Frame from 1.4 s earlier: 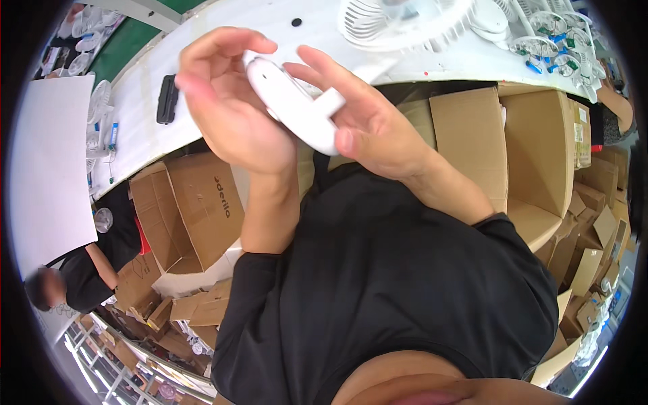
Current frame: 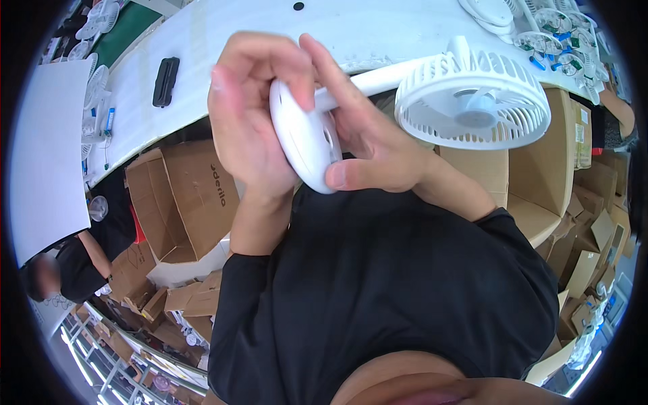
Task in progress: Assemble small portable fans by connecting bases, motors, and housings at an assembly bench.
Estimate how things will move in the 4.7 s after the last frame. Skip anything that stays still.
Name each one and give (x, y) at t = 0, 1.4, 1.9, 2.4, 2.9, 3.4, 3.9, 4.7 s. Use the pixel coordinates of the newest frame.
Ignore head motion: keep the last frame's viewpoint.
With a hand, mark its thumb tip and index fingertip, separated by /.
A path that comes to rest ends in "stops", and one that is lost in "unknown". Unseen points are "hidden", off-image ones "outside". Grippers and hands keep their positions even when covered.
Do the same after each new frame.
white portable fan: (339, 96) outside outside outside stops
white portable fan: hidden outside outside outside (265, 54) (257, 62) (246, 71) (261, 33)
blue cylindrical battery: hidden outside outside outside (285, 123) (282, 125) (284, 127) (311, 72)
left hand: (203, 77)/(299, 69) (240, 28)/(255, 24) (270, 58)/(270, 56) (268, 44)/(266, 37) (269, 61)/(264, 53) (242, 54)/(241, 49) (243, 64)/(235, 55) (238, 47)/(237, 35)
right hand: (321, 180)/(301, 52) (317, 49)/outside outside outside (318, 56)/(312, 28) (280, 50)/(262, 36) (262, 45)/(244, 36) (355, 14)/(347, 2)

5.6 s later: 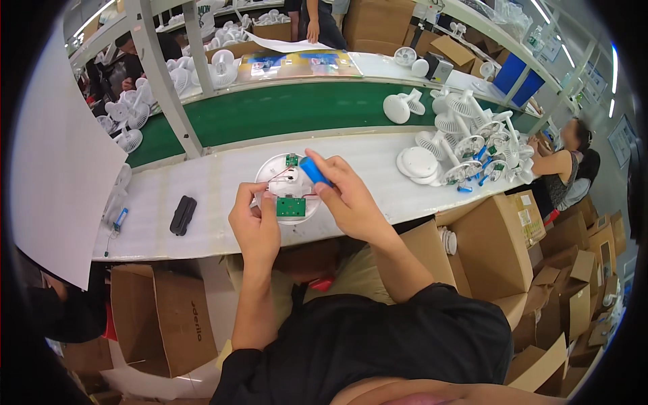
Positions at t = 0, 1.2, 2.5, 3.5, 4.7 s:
white portable fan: (288, 187) (296, 169) (267, 197) (293, 190) (321, 208)
round white base cover: (418, 162) (418, 162) (377, 149) (302, 215) (320, 234)
blue cylindrical battery: (315, 172) (295, 171) (264, 200) hidden hidden
left hand: (269, 194)/(270, 187) (274, 180)/(273, 173) (245, 204)/(230, 183) (277, 240)/(247, 215) (272, 210)/(296, 203)
right hand: (322, 184)/(312, 159) (315, 179)/(305, 170) (381, 156)/(387, 140) (320, 215)/(324, 177) (332, 235)/(329, 202)

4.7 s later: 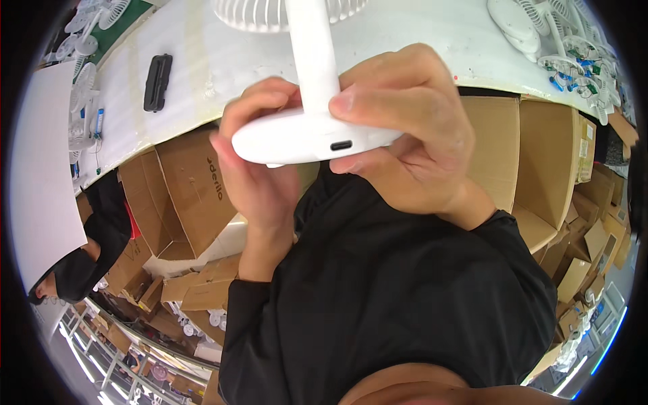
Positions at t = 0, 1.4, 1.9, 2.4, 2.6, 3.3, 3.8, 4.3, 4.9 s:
white portable fan: (319, 101) (361, 89) (346, 136) (327, 158) (286, 94) (390, 76) outside outside outside
round white base cover: (314, 147) (324, 116) (318, 181) (305, 199) (237, 158) (322, 149) outside outside outside
blue cylindrical battery: hidden hidden hidden hidden hidden hidden (192, 6) (192, 6) outside
left hand: (223, 123)/(270, 99) (195, 75)/(293, 80) (210, 134)/(302, 127) (189, 156)/(294, 130) (157, 117)/(294, 84) (236, 86)/(303, 90) (270, 76)/(271, 77) (302, 92)/(299, 89) (306, 93)/(305, 92)
right hand: (328, 163)/(318, 111) (321, 162)/(290, 60) (319, 196)/(296, 72) (319, 205)/(289, 73) (312, 195)/(286, 28) (326, 159)/(290, 54) outside outside outside

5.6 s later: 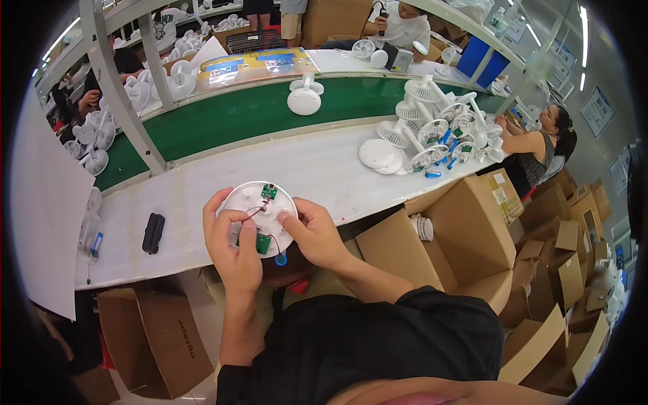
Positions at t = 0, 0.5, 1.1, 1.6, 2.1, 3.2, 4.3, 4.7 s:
white portable fan: (259, 218) (242, 234) (279, 237) (268, 194) (292, 173) (284, 171) (289, 173) (283, 180)
round white base cover: (379, 154) (379, 154) (379, 154) (379, 154) (379, 154) (379, 154) (379, 154) (389, 133)
blue cylindrical battery: (280, 259) (275, 270) (312, 272) (303, 233) (335, 197) (281, 173) (283, 177) (278, 184)
left hand: (255, 222)/(245, 212) (234, 225)/(231, 223) (260, 239)/(251, 221) (241, 208)/(242, 199) (257, 195)/(254, 189) (256, 195)/(248, 177) (268, 192)/(258, 174) (252, 196)/(247, 177)
right hand: (283, 218)/(273, 213) (258, 220)/(246, 215) (278, 221)/(263, 218) (277, 164)/(266, 151) (339, 195)/(318, 190) (302, 181)/(296, 170) (373, 133)/(377, 119) (385, 137)/(395, 125)

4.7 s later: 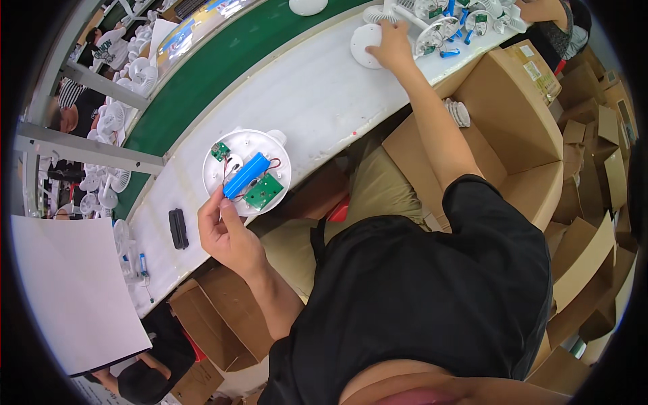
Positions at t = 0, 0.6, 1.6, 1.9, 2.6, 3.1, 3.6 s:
white portable fan: (246, 172) (239, 160) (258, 214) (273, 227) (259, 211) (277, 230) (269, 228)
round white base cover: (368, 46) (260, 195) (316, 222) (324, 234) (269, 230) (275, 242) (272, 242)
left hand: (226, 201)/(213, 186) (241, 216)/(214, 199) (264, 261)/(244, 231) (274, 265)/(254, 239) (191, 236)/(220, 210) (191, 243)/(225, 221) (199, 243)/(234, 223)
right hand: (374, 45)/(380, 27) (287, 189)/(275, 140) (293, 244)/(269, 200) (291, 258)/(259, 228) (263, 230)/(244, 199) (279, 260)/(253, 213) (277, 267)/(245, 208)

